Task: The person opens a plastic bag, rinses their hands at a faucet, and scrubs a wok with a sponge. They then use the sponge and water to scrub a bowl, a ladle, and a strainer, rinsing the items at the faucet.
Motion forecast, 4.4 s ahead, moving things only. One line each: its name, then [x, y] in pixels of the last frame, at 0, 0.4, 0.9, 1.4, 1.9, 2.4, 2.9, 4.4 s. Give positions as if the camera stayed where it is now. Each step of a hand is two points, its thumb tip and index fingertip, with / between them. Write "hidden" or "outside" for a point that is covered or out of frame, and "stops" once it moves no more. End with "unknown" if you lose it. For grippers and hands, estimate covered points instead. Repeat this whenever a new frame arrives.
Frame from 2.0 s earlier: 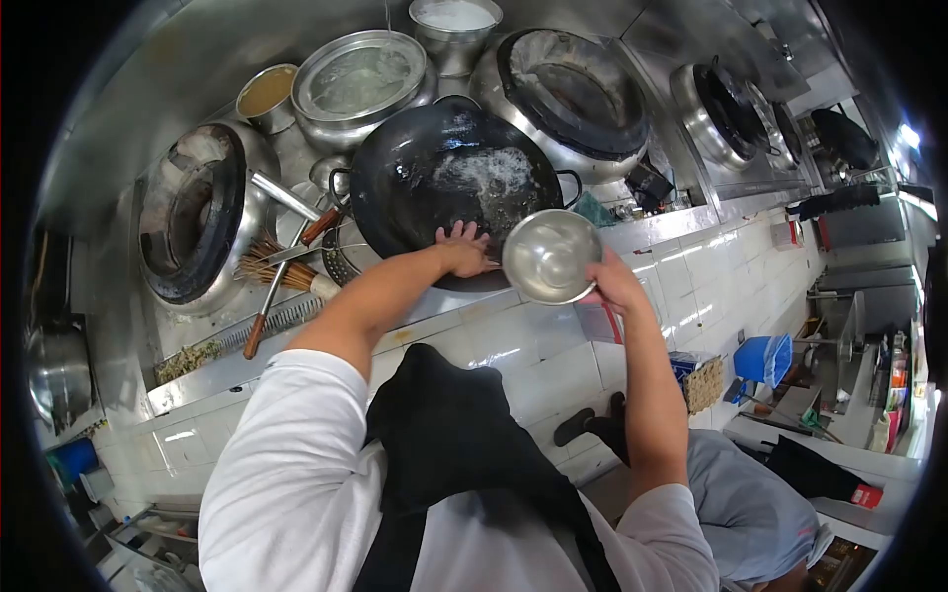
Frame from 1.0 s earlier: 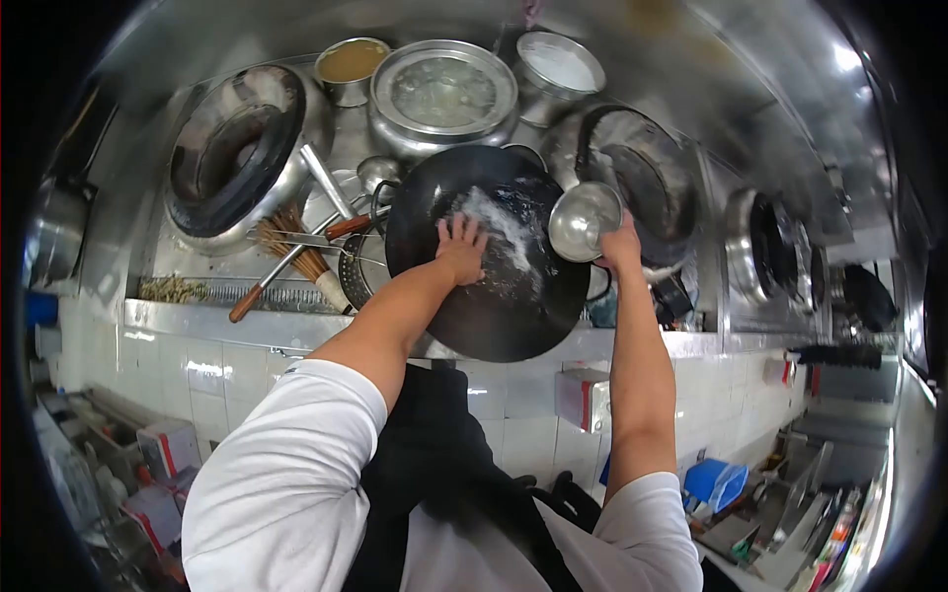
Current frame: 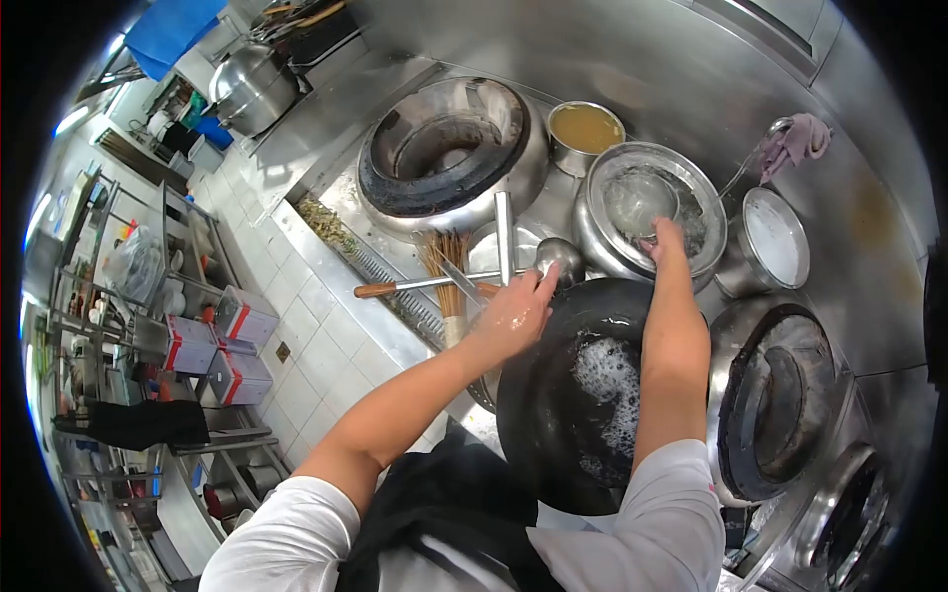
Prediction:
black two-handled wok: [595, 394] [595, 394] [595, 394] [595, 394] [605, 386] [601, 374] [612, 379] [568, 390]
small steel bowl: [641, 203] [661, 207] [666, 295] [609, 385] [697, 421] [709, 507] [621, 494] [636, 555]
left hand: [546, 310]/[553, 266] [546, 306]/[563, 272] [580, 319]/[601, 296] [554, 379]/[583, 353] [626, 358]/[645, 315] [677, 474]/[691, 438] [580, 447]/[603, 421] [558, 308]/[573, 294]
right hand: [652, 220]/[656, 215] [669, 233]/[664, 218] [675, 328]/[668, 307] [612, 422]/[608, 401] [688, 453]/[693, 432] [699, 538]/[716, 515] [615, 529]/[642, 504] [609, 583]/[624, 567]

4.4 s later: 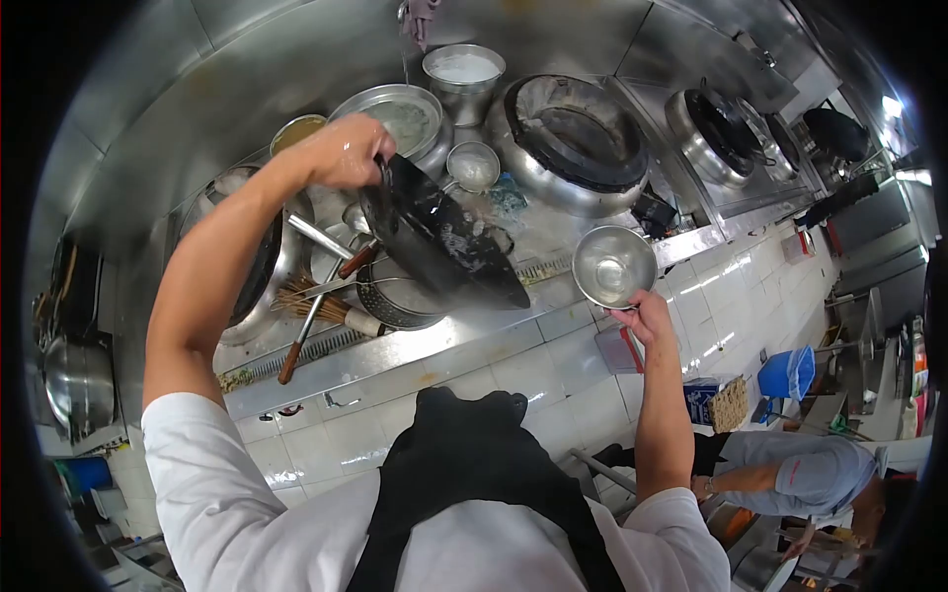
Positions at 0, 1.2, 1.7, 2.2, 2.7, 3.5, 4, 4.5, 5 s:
black two-handled wok: [440, 234] [423, 148] [405, 152] [374, 169] [341, 205] [373, 179] [388, 166] [384, 174] [374, 177]
small steel bowl: [615, 266] [474, 34] [379, 35] [456, 51] [382, 125] [445, 65] [414, 40] [380, 47] [451, 69]
left hand: [374, 171]/[373, 159] [358, 76]/[361, 80] [319, 109]/[323, 115] [282, 144]/[290, 149] [235, 214]/[239, 215] [279, 151]/[288, 150] [296, 127]/[303, 127] [296, 133]/[293, 145] [278, 145]/[289, 158]
right hand: [630, 295]/[623, 284] [504, 44]/[498, 40] [413, 27]/outside [483, 52]/[480, 40] [407, 107]/[396, 85] [471, 60]/[465, 62] [445, 32]/[439, 36] [415, 38]/[409, 42] [476, 57]/[468, 47]

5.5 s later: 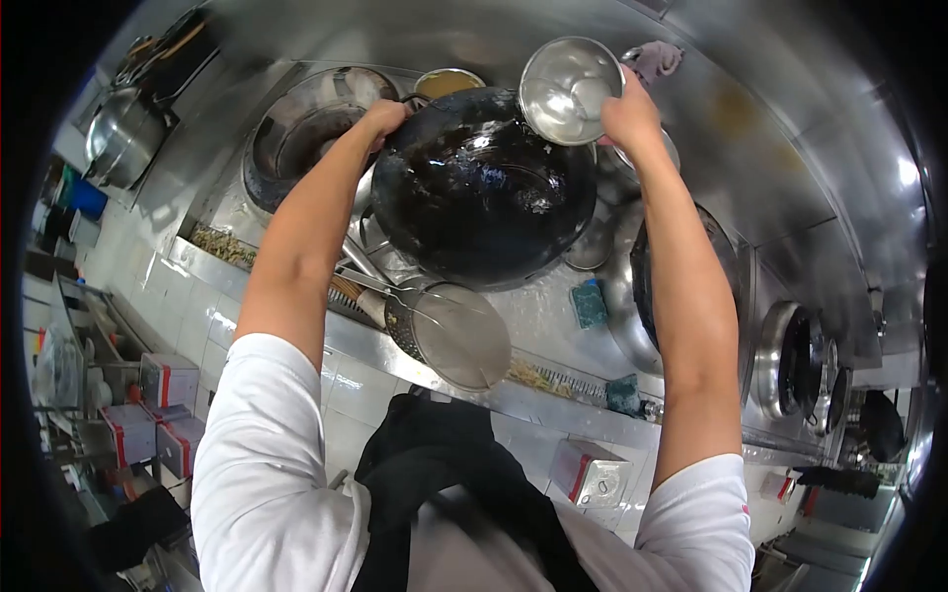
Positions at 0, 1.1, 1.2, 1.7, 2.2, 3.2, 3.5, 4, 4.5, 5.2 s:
black two-handled wok: [484, 188] [463, 189] [463, 187] [516, 181] [655, 262] [725, 499] [736, 522] [739, 528] [756, 519] [785, 519]
small steel bowl: [572, 90] [554, 141] stops
left hand: [408, 113]/[409, 118] [374, 119]/[385, 135] [374, 113]/[385, 127] [595, 59]/[571, 68] [869, 339]/[849, 308] [815, 530]/[813, 521] [802, 548]/[802, 540] [795, 551]/[793, 542] [807, 532]/[805, 525] [817, 528]/[818, 518]
right hand: [608, 99]/[614, 68] [614, 164]/[607, 164] [620, 229]/[610, 223] [563, 514]/[558, 513] [504, 575]/[503, 572] outside outside outside [710, 571]/[709, 568] [649, 581]/[647, 580]

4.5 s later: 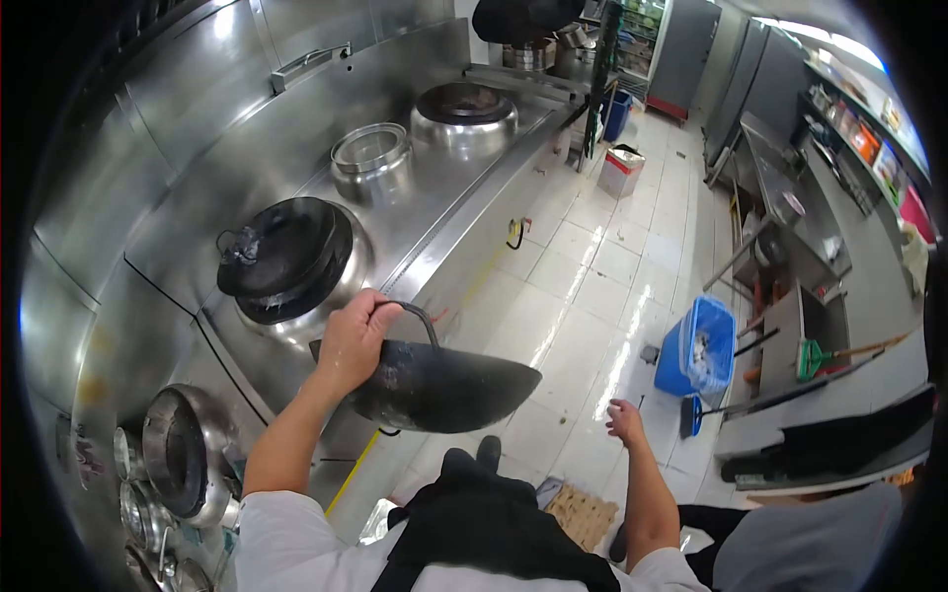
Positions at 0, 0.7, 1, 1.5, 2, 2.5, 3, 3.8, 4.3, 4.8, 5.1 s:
black two-handled wok: [432, 385] [531, 249] [540, 184] [488, 79] [459, 97] [468, 105] [456, 103] [456, 103] hidden hidden hidden
left hand: [396, 302]/[387, 305] [551, 162]/[528, 164] [552, 96]/[530, 100] [485, 12]/[469, 20] [474, 49]/[462, 51] [504, 107]/[492, 106] [496, 110]/[488, 110] [526, 345]/[521, 357] [533, 485]/[540, 488] [665, 432]/[673, 429] outside/[550, 590]
right hand: [607, 410]/[608, 403] [610, 479]/[614, 475] [648, 312]/[647, 316] [626, 272]/[623, 277] [625, 241]/[624, 246] [583, 209]/[582, 213] [557, 183]/[556, 186] [525, 209]/[518, 216] [377, 348]/[361, 352] [337, 433]/[304, 432] [341, 430]/[307, 427]

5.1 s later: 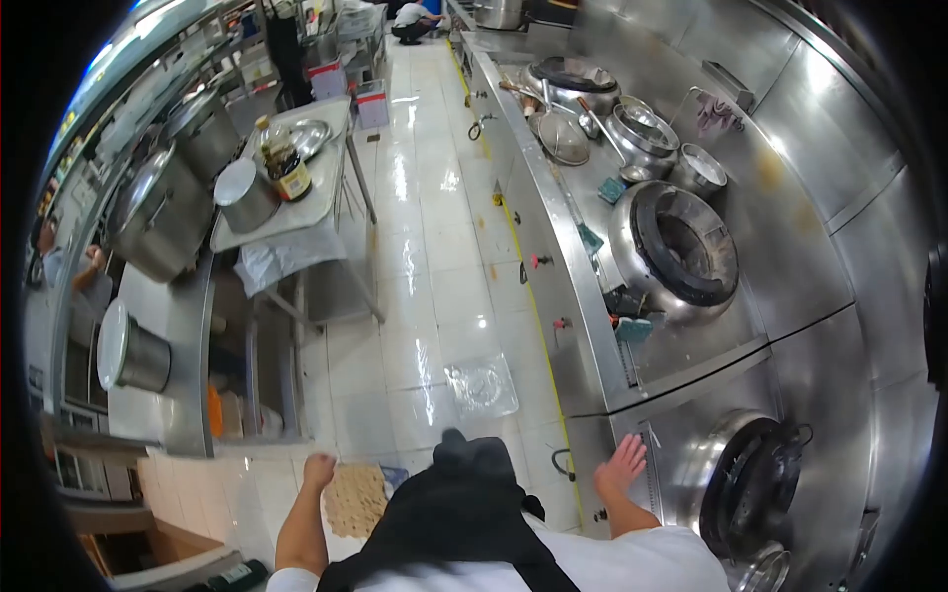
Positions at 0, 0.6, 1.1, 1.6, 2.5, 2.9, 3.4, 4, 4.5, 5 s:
blue-green scouring sponge: [612, 189] [612, 189] [612, 189] [612, 189] [599, 182] [594, 179] [615, 183] [704, 196] [658, 166] [620, 176]
steel ladle with reddish wooden handle: [609, 139] [609, 139] [609, 139] [609, 139] [609, 139] [608, 139] [583, 126] [567, 129] [575, 149] [567, 142]
left hand: [332, 456]/[329, 460] [396, 266]/[393, 269] [416, 199]/[415, 204] [523, 135]/[523, 136] [574, 113]/[577, 114] [599, 132]/[601, 134] [572, 118]/[567, 124] [556, 123]/[553, 131] [597, 152]/[596, 158] [604, 155]/[603, 156]
right hand: [605, 460]/[632, 434] [570, 325]/[600, 304] [549, 281]/[585, 268] [553, 274]/[587, 266] [588, 175]/[594, 175] [577, 175]/[592, 167] [614, 172]/[619, 177] [695, 188]/[699, 196] [661, 160]/[667, 157] [620, 168]/[625, 170]

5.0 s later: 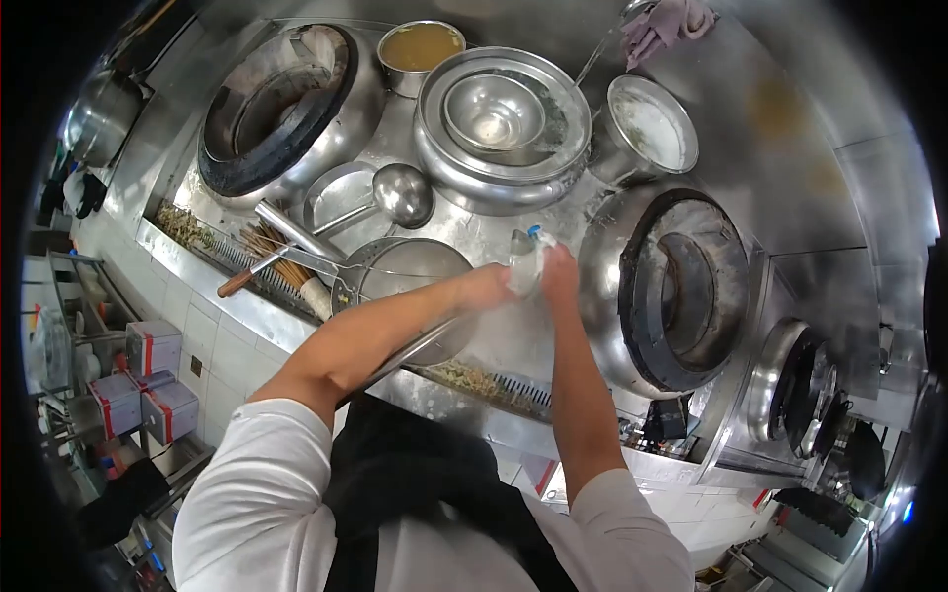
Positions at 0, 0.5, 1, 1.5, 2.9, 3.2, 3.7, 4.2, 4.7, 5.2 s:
blue-green scouring sponge: [536, 247] [506, 266] [505, 256] [550, 278] [532, 299] [526, 315] [502, 320] [422, 295] [463, 322] [529, 367]
steel ladle with reddish wooden handle: [444, 329] [429, 338] [427, 340] [482, 300] [410, 300] [407, 303] [412, 311] [452, 322] [446, 359] [455, 391]
left hand: [518, 291]/[518, 292] [498, 306]/[498, 300] [495, 320]/[492, 314] [480, 305]/[470, 306] [338, 297]/[335, 277] [332, 290]/[330, 273] [335, 312]/[333, 292] [371, 324]/[369, 301] [356, 333]/[347, 335] [368, 364]/[374, 342]
right hand: [537, 252]/[538, 235] [504, 268]/[507, 255] [507, 263]/[513, 244] [529, 280]/[547, 257] [518, 309]/[520, 301] [512, 330]/[513, 323] [488, 339]/[497, 315] [417, 315]/[415, 284] [447, 342]/[451, 319] [507, 376]/[511, 346]

